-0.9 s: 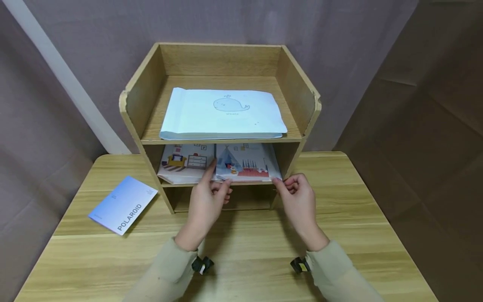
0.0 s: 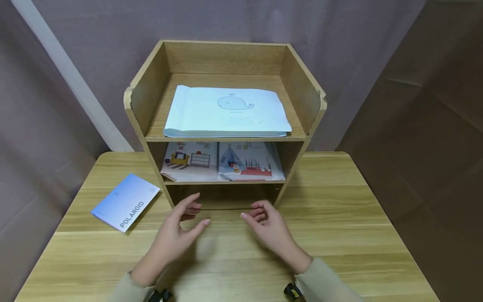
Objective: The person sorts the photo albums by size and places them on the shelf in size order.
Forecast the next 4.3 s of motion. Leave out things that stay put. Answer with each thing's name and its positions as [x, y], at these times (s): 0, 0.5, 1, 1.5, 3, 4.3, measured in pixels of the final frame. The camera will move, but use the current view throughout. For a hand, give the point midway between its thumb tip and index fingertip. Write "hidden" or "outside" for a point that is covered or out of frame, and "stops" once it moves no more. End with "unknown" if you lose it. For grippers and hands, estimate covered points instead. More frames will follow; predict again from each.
small blue Polaroid album: [127, 202] [127, 202] [127, 202] [127, 202] [139, 227] [169, 251]
left hand: [213, 207] [174, 207] [142, 192] [138, 192] [142, 215] [160, 232]
right hand: [254, 212] [221, 221] [188, 222] [172, 222] [166, 227] [193, 231]

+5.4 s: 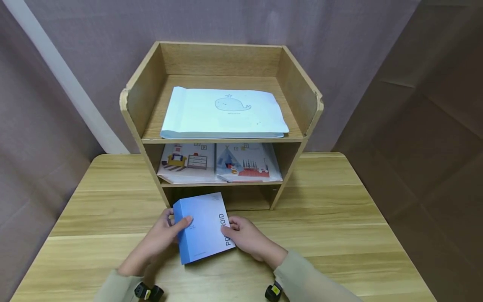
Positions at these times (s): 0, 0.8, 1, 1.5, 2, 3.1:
small blue Polaroid album: [203, 227] [205, 216] [207, 211] [205, 209] [200, 205] [197, 197]
right hand: [229, 225] [233, 215] [234, 210] [227, 217] [223, 219] [220, 207]

